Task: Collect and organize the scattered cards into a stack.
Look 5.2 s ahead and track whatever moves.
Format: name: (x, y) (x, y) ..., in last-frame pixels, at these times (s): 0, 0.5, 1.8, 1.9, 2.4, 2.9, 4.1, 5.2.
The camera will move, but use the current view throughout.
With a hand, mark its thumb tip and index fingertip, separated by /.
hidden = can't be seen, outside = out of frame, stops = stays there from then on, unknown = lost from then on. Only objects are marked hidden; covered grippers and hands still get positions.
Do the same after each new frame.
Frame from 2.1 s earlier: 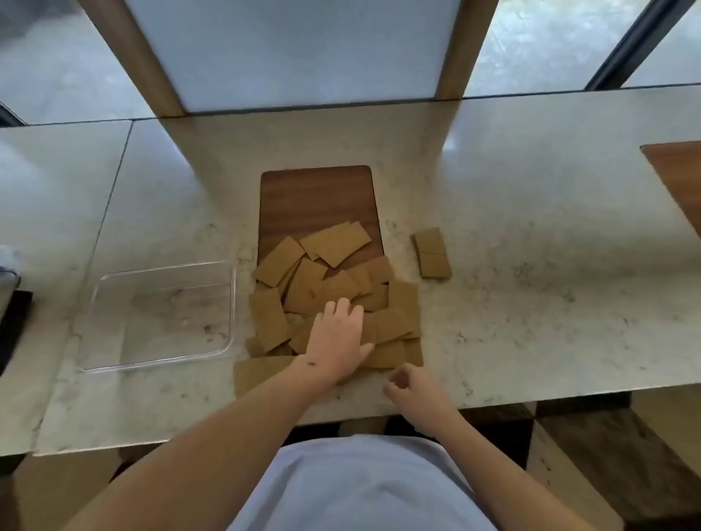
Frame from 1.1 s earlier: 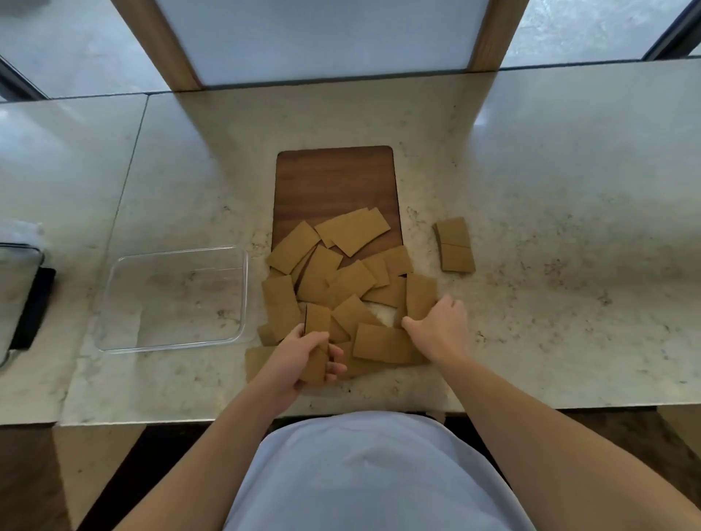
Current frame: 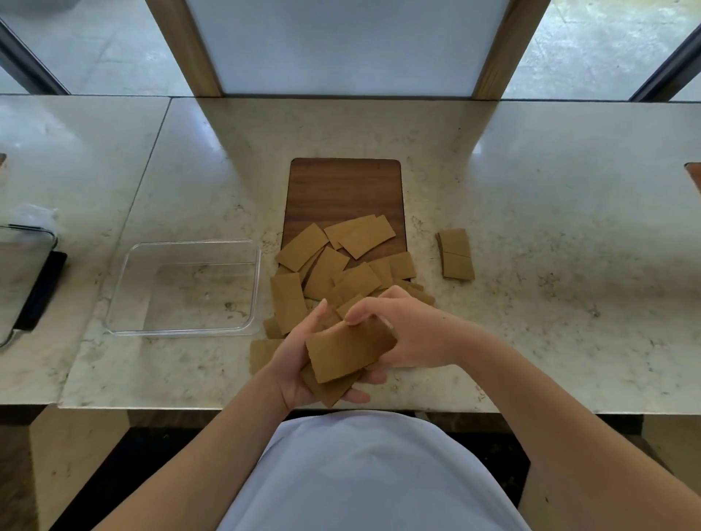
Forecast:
stack of brown cards: (329, 385) (314, 362) (330, 382) (328, 380) (309, 362) (308, 372) (323, 384) (308, 364)
brown cardboard card: hidden hidden (376, 348) (376, 348) (358, 350) (360, 338) (320, 381) hidden
brown cardboard card: hidden hidden hidden (421, 333) (420, 318) stops
left hand: (335, 302)/(385, 332) (318, 308)/(337, 321) (352, 336)/(361, 328) (343, 327)/(352, 327) (310, 313)/(325, 317) (314, 331)/(325, 333) (346, 341)/(364, 342) (318, 322)/(331, 324)
right hand: (369, 365)/(344, 319) (395, 335)/(394, 312) (376, 358)/(374, 302) (406, 341)/(415, 301) (374, 359)/(368, 325) (365, 360)/(380, 339) (344, 381)/(327, 298) (389, 334)/(393, 346)

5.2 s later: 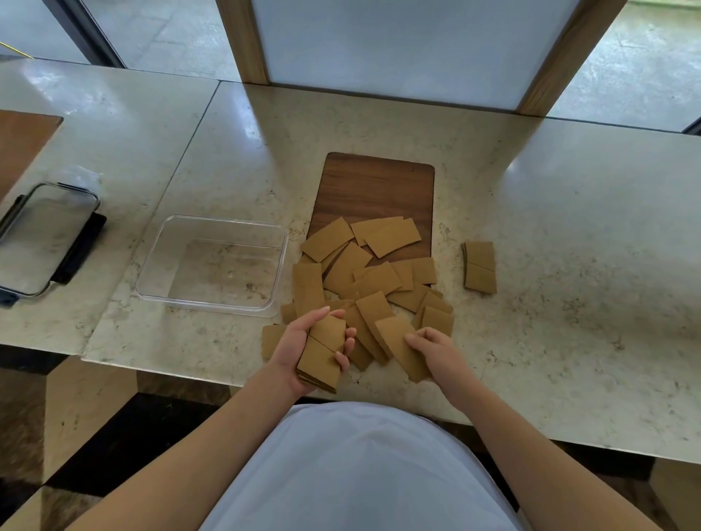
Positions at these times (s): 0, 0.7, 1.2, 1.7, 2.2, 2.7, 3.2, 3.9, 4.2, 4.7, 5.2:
stack of brown cards: (322, 353) (340, 379) (328, 353) (321, 358) (317, 327) (350, 342) (345, 345) (324, 360) (327, 370) (344, 364) (347, 353)
brown cardboard card: (403, 347) (344, 372) hidden hidden hidden hidden hidden hidden hidden hidden hidden
brown cardboard card: (437, 323) (437, 323) (434, 340) (429, 318) (326, 343) hidden hidden hidden hidden hidden hidden
brown cardboard card: (376, 315) (376, 315) (376, 315) (376, 315) (376, 315) (376, 315) (376, 315) (379, 326) (361, 346) (364, 364) hidden
left hand: (337, 313)/(348, 317) (359, 313)/(393, 344) (315, 296)/(343, 318) (328, 310)/(344, 325) (337, 277)/(363, 312) (360, 282)/(383, 299) (332, 286)/(366, 304) (320, 310)/(343, 318) (327, 312)/(363, 332) (373, 345)/(379, 332) (368, 327)/(372, 309)
right hand: (404, 335)/(407, 348) (335, 363)/(332, 311) (421, 338)/(463, 333) (427, 310)/(422, 314) (340, 331)/(345, 334) (365, 297)/(376, 301) (395, 309)/(399, 325) (373, 336)/(400, 316) (359, 351)/(360, 307) (362, 369)/(353, 286) (424, 333)/(444, 297)

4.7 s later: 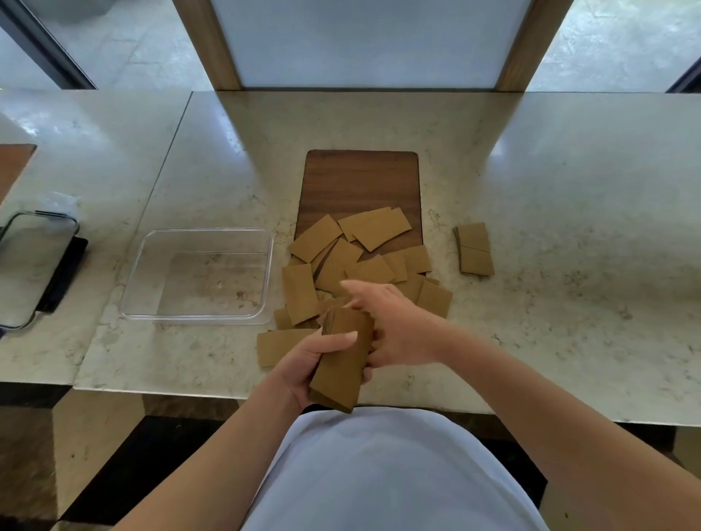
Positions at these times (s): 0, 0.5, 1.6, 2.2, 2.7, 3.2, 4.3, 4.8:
stack of brown cards: (340, 363) (342, 351) (326, 338) (322, 357) (342, 371) (307, 348) (331, 350) (331, 352)
brown cardboard card: (434, 299) (428, 312) hidden hidden hidden hidden hidden hidden
brown cardboard card: hidden (380, 325) (366, 321) (373, 323) (348, 340) hidden hidden hidden
brown cardboard card: hidden hidden hidden hidden hidden (347, 324) (358, 306) (370, 303)
left hand: (366, 340)/(374, 326) (361, 322)/(364, 303) (321, 291)/(329, 295) (326, 313)/(336, 318) (357, 314)/(377, 333) (309, 304)/(325, 318) (336, 303)/(354, 306) (344, 319)/(348, 306)
right hand: (360, 366)/(341, 282) (423, 322)/(440, 284) (371, 324)/(392, 315) (374, 328)/(375, 341) (343, 314)/(344, 306) (346, 348)/(368, 328) (359, 310)/(353, 310) (375, 308)/(368, 300)

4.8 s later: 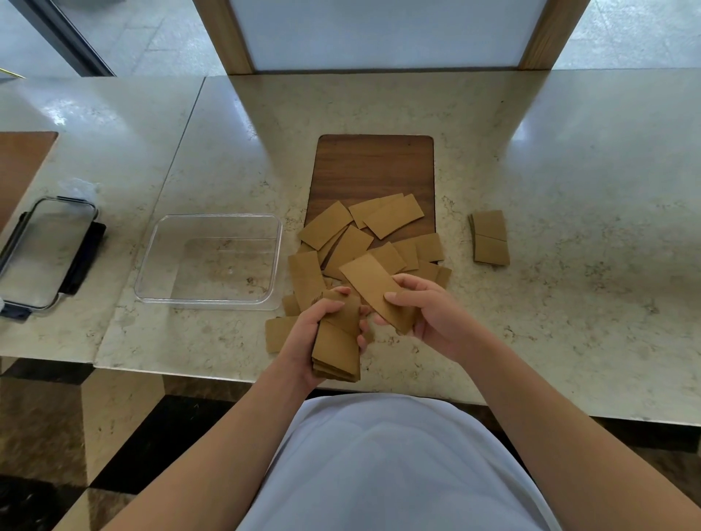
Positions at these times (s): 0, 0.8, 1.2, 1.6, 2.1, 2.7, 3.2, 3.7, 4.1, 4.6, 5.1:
stack of brown cards: (337, 339) (346, 367) (300, 344) (289, 343) (274, 355) (302, 341) (303, 342) (311, 363) (280, 349) (285, 352) (266, 367)
brown cardboard card: (378, 291) (352, 351) hidden hidden hidden hidden hidden hidden hidden hidden hidden
brown cardboard card: hidden hidden hidden hidden (314, 319) (364, 305) (368, 295) (323, 347) hidden hidden hidden
left hand: (351, 307)/(355, 294) (361, 307)/(397, 328) (285, 295)/(304, 301) (277, 299)/(299, 296) (264, 312)/(280, 311) (310, 315)/(312, 300) (316, 314)/(315, 301) (325, 308)/(340, 298) (257, 300)/(303, 309) (260, 313)/(284, 308) (244, 325)/(267, 327)
right hand: (382, 297)/(376, 289) (342, 343)/(349, 297) (356, 307)/(367, 303) (314, 342)/(322, 313) (324, 340)/(331, 304) (393, 292)/(389, 323) (393, 294)/(398, 305) (325, 297)/(345, 294) (260, 397)/(260, 323) (287, 331)/(304, 315) (315, 353)/(326, 343)

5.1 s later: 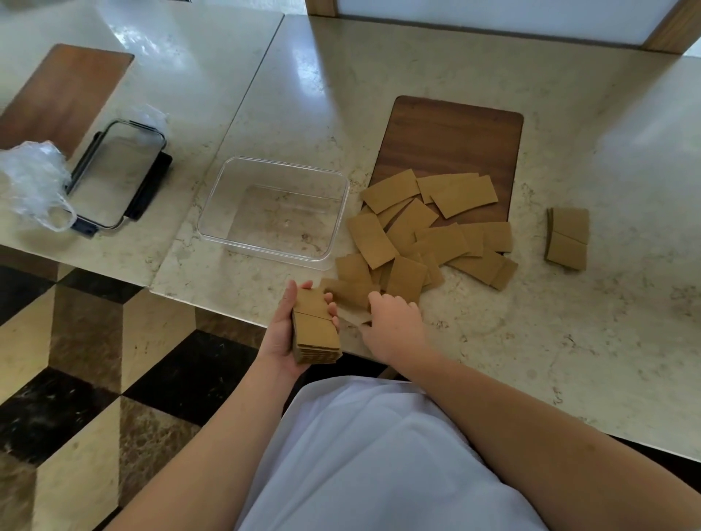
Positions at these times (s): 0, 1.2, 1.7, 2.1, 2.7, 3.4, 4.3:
stack of brown cards: (314, 325) (352, 353) (342, 324) (353, 316) (364, 315) (320, 326) (346, 316)
brown cardboard card: (348, 293) (356, 344) hidden hidden hidden hidden hidden
brown cardboard card: (406, 280) hidden (402, 292) (440, 271) (377, 290) hidden hidden
brown cardboard card: hidden (364, 289) (364, 289) (364, 289) (350, 284) (340, 280) (415, 293)
left hand: (300, 280)/(320, 287) (375, 309)/(397, 320) (338, 274)/(353, 284) (350, 269)/(356, 277) (365, 267)/(362, 256) (302, 282)/(322, 289) (338, 272)/(352, 279)
right hand: (360, 321)/(372, 314) (359, 310)/(368, 284) (396, 286)/(424, 264) (468, 271)/(463, 278) (377, 309)/(390, 308) (355, 300)/(358, 264) (406, 287)/(398, 292)

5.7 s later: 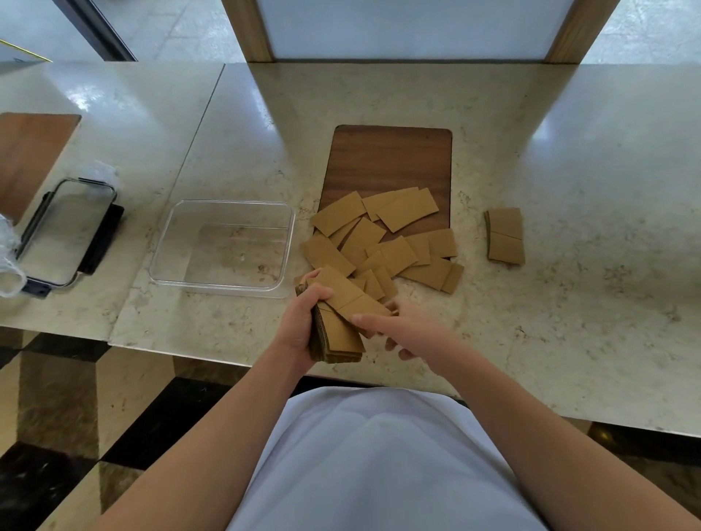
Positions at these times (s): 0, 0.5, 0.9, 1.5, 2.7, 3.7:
stack of brown cards: (336, 332) (341, 311) (354, 303) (343, 314) (354, 321) (345, 302)
brown cardboard card: (390, 257) (390, 257) (390, 257) (387, 258) (363, 291) hidden
brown cardboard card: (417, 250) (417, 250) (417, 250) (417, 250) (417, 250) (403, 242)
left hand: (333, 294)/(332, 274) (338, 279)/(339, 272) (357, 274)/(373, 278) (338, 281)/(349, 268) (359, 288)/(364, 275) (344, 266)/(351, 257)
right hand: (350, 318)/(369, 322) (325, 328)/(342, 283) (359, 284)/(359, 279) (397, 273)/(383, 242) (351, 300)/(368, 311) (404, 262)/(431, 257)

